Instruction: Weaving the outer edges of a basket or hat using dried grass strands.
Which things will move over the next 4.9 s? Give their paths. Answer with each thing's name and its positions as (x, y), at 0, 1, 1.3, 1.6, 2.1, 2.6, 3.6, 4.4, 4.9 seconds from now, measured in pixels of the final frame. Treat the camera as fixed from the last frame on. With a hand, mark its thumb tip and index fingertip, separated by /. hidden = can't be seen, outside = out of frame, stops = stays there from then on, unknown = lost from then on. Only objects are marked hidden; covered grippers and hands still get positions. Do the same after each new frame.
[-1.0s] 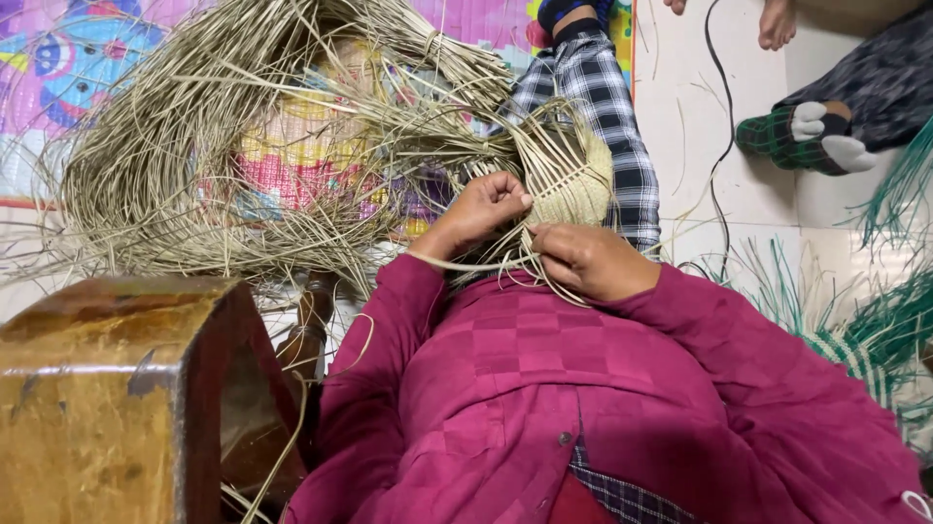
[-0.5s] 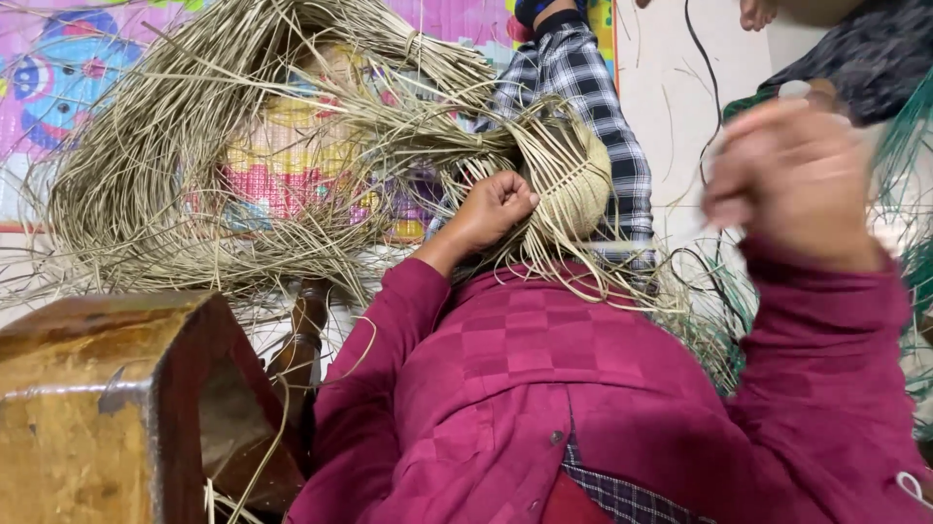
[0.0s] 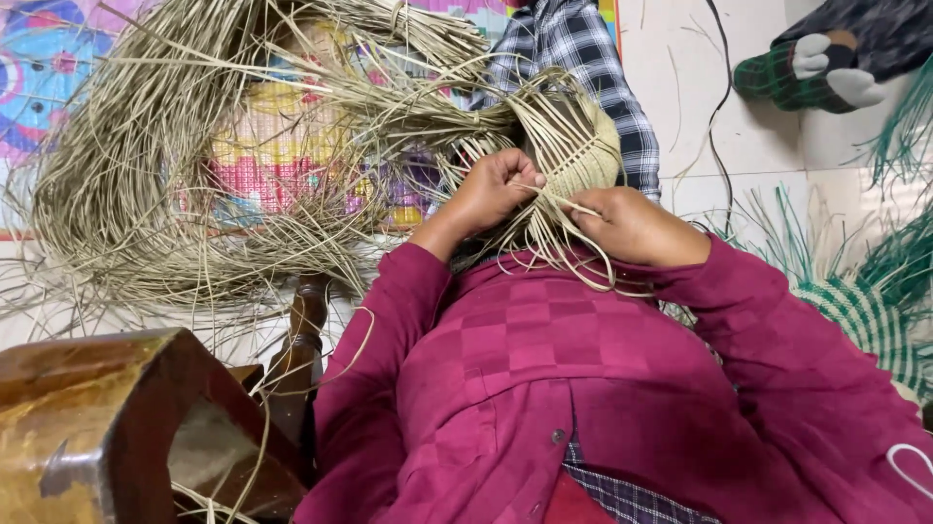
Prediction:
left hand: (545, 181)/(535, 181) (547, 182)/(535, 183) (544, 184)/(536, 183) (546, 183)/(537, 182) (545, 179)/(536, 180) (544, 178)/(533, 180) (532, 184)/(523, 166) (527, 183)/(518, 159) (528, 186)/(520, 147)
right hand: (576, 220)/(565, 219) (569, 216)/(564, 210) (568, 214)/(569, 222) (558, 201)/(558, 205) (554, 192)/(557, 191) (555, 197)/(555, 208) (550, 162)/(543, 158) (533, 150)/(531, 145) (537, 145)/(556, 155)

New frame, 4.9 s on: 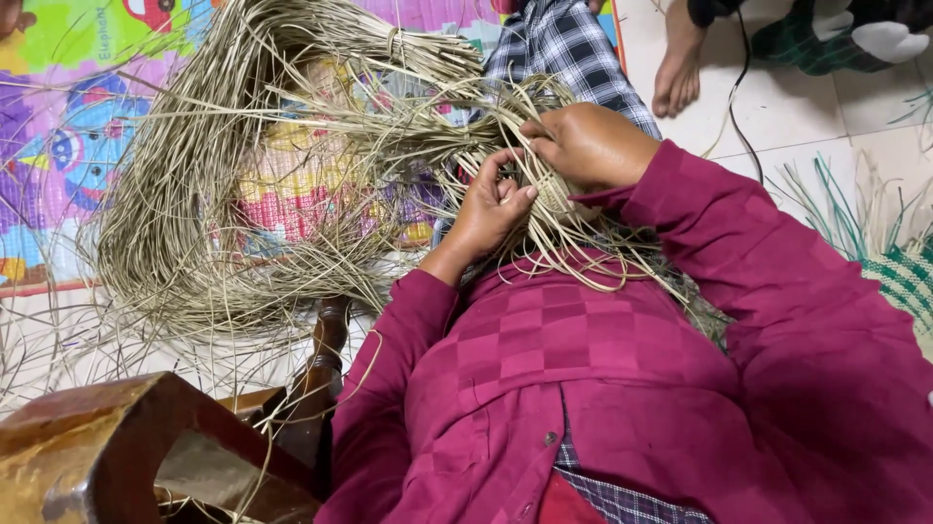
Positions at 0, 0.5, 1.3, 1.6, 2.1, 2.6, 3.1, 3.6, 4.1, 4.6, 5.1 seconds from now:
left hand: (535, 191)/(523, 153) (534, 189)/(521, 142) (535, 189)/(520, 131) (535, 190)/(517, 132) (538, 192)/(524, 137) (535, 190)/(518, 138) (536, 190)/(522, 139) (534, 191)/(518, 146) (530, 189)/(519, 146) (529, 187)/(526, 154) (526, 189)/(524, 156)
right hand: (534, 152)/(557, 158) (534, 155)/(560, 162) (537, 144)/(546, 139) (529, 136)/(545, 145) (536, 87)/(543, 81) (522, 146)/(549, 146) (540, 131)/(547, 130) (520, 139)/(546, 134) (521, 177)/(532, 179) (527, 163)/(526, 159) (548, 226)/(564, 227)

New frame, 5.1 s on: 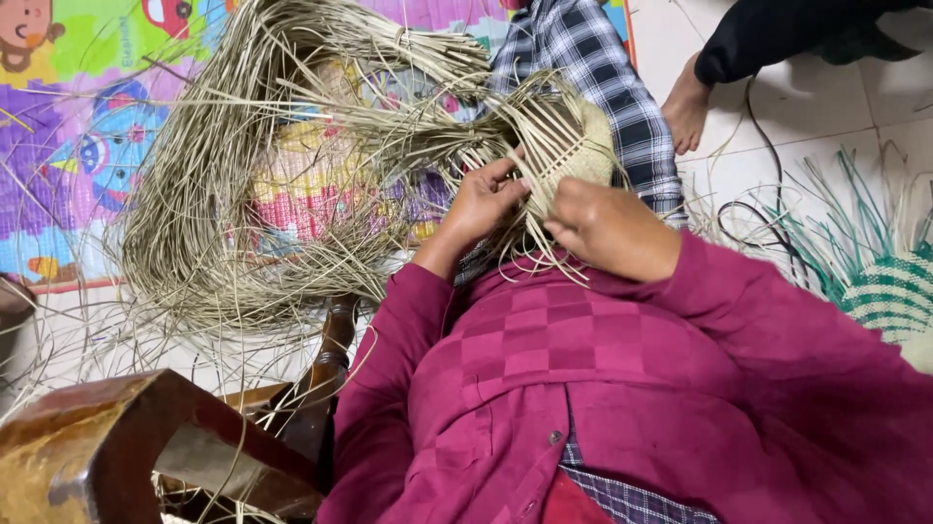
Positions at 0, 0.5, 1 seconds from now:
right hand: (550, 222)/(566, 222) (568, 218)/(559, 212) (556, 198)/(551, 201)

